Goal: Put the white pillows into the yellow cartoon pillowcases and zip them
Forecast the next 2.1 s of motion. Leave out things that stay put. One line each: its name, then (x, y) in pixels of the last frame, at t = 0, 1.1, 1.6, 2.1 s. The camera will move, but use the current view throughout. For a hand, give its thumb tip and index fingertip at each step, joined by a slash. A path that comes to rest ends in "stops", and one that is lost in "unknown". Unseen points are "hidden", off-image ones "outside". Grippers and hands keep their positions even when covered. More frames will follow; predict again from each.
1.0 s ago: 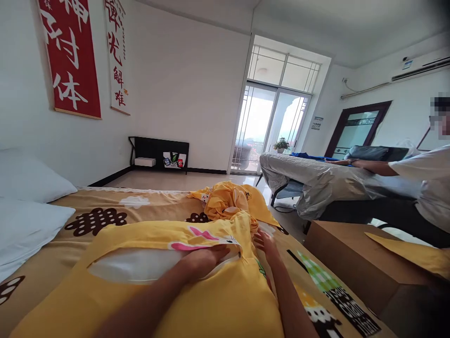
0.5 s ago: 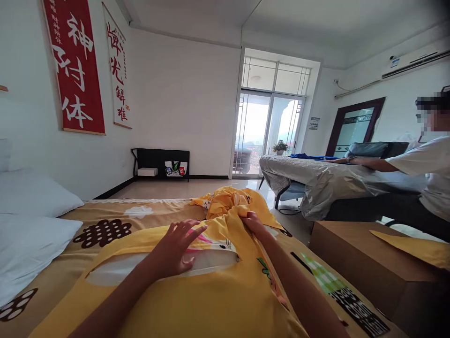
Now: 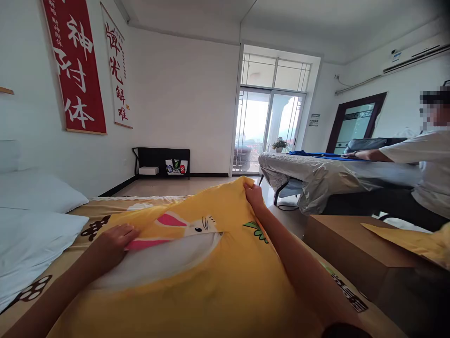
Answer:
white pillow in yellow rabbit pillowcase: (193, 263) (206, 264) (203, 258) (189, 253)
left hand: (124, 240)/(133, 244) (216, 169)/(210, 168) (206, 165)/(206, 161) unknown
right hand: (246, 179)/(245, 185) (226, 165)/(229, 169) (227, 152)/(230, 158) (242, 234)/(240, 226)

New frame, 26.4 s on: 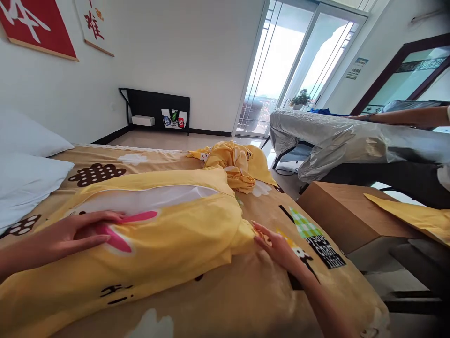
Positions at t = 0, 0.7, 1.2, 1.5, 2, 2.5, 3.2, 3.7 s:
white pillow in yellow rabbit pillowcase: (144, 235) (159, 241) (154, 235) (152, 228) (164, 239) (168, 242) (176, 233) (174, 240)
left hand: (116, 232)/(130, 226) (113, 206)/(109, 214) (78, 231)/(75, 235) (39, 201)/(32, 223) (57, 214)/(65, 224) (54, 227)/(58, 211) (163, 198)/(160, 182) (128, 203)/(138, 185)
right hand: (258, 237)/(252, 225) (256, 235)/(254, 246) (233, 228)/(230, 240) (258, 219)/(257, 230) (268, 232)/(267, 240) (282, 239)/(281, 243) (215, 194)/(218, 186) (239, 211)/(240, 199)

